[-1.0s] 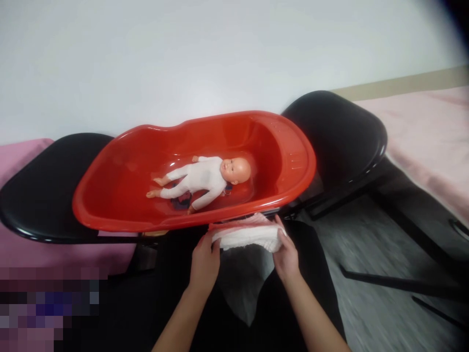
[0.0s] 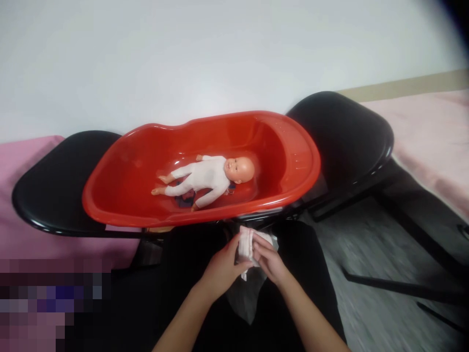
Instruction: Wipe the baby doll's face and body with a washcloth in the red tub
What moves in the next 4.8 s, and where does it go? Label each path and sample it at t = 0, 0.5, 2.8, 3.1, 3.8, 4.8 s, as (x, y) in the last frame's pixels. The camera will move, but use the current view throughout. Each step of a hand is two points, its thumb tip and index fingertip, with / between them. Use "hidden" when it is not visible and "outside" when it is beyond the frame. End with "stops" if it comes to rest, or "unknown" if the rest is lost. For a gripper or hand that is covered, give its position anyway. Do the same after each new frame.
white patterned washcloth: (249, 247) (236, 246) (253, 240) (248, 249) (244, 244) (245, 251)
right hand: (254, 244)/(246, 231) (241, 260)/(245, 252) (243, 251)/(241, 239) (248, 247)/(249, 244) (245, 255)/(240, 242) (250, 247)/(246, 234)

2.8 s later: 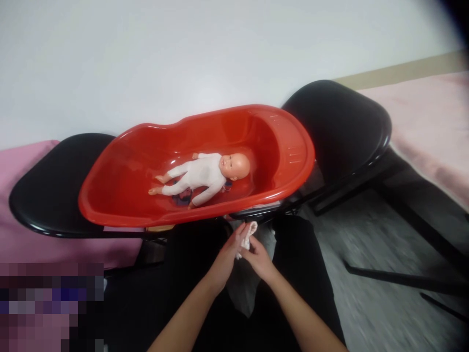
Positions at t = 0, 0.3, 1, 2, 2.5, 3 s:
white patterned washcloth: (248, 237) (243, 245) (238, 241) (240, 248) (244, 260) (247, 252)
left hand: (240, 233)/(248, 222) (238, 243)/(236, 222) (221, 228)/(220, 226) (230, 237)/(225, 224) (223, 245)/(223, 234) (234, 235)/(226, 228)
right hand: (238, 248)/(236, 236) (243, 243)/(245, 241) (240, 252)/(236, 239) (245, 243)/(241, 231) (242, 248)/(235, 237) (249, 237)/(249, 230)

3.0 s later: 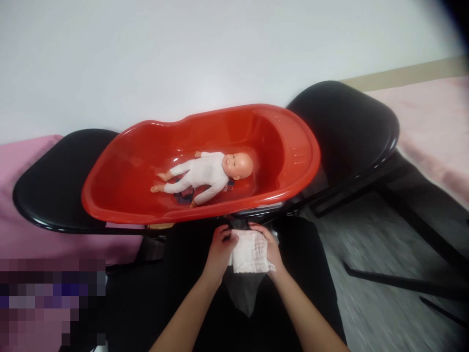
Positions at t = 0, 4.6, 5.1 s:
white patterned washcloth: (250, 251) hidden (214, 170)
baby doll with white body: (207, 170) (189, 157) (189, 157)
left hand: (237, 234)/(228, 227) (196, 157)/(202, 153) (196, 160)/(199, 153)
right hand: (252, 237)/(252, 229) (209, 182)/(206, 180) (215, 188)/(217, 187)

